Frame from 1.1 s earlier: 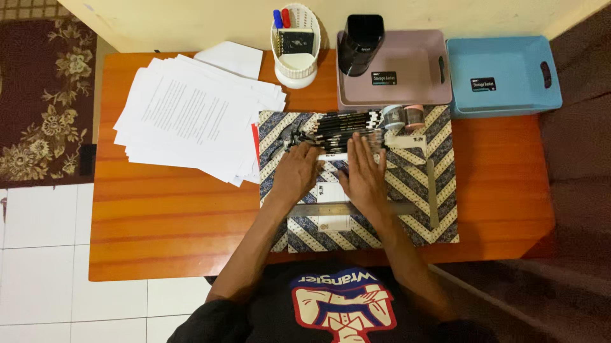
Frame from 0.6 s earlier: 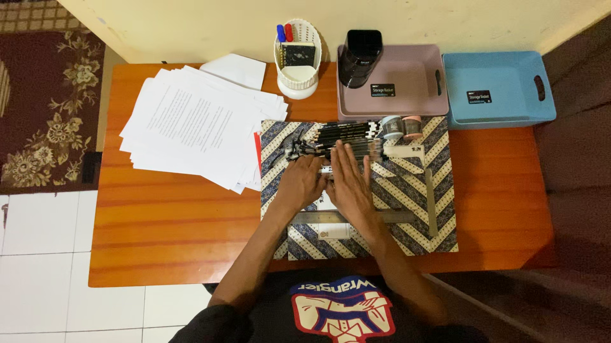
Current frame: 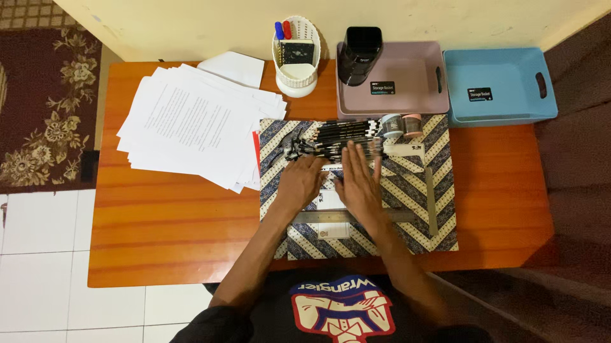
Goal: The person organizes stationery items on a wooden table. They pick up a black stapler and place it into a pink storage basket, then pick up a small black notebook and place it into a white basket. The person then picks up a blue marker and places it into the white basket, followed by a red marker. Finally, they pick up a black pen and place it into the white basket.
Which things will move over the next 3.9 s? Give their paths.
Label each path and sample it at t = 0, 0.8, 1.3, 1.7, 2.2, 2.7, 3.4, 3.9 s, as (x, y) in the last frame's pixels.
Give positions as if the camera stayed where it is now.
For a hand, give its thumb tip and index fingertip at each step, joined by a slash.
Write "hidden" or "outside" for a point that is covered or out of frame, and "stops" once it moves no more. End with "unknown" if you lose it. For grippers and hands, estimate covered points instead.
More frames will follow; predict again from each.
white marker with black cap: (329, 168) (329, 168) (329, 168) (332, 167) (335, 166) (336, 166) (338, 156) (315, 146)
left hand: (326, 172)/(325, 162) (330, 175)/(326, 166) (328, 174)/(325, 164) (325, 172)/(323, 162) (330, 171)/(328, 160) (331, 174)/(329, 160) (320, 171)/(301, 137) (311, 141)/(309, 130)
right hand: (335, 182)/(348, 148) (331, 189)/(341, 153) (332, 186)/(343, 154) (346, 179)/(366, 143) (343, 180)/(364, 142) (352, 170)/(350, 157) (361, 162)/(358, 155) (330, 159)/(330, 143)

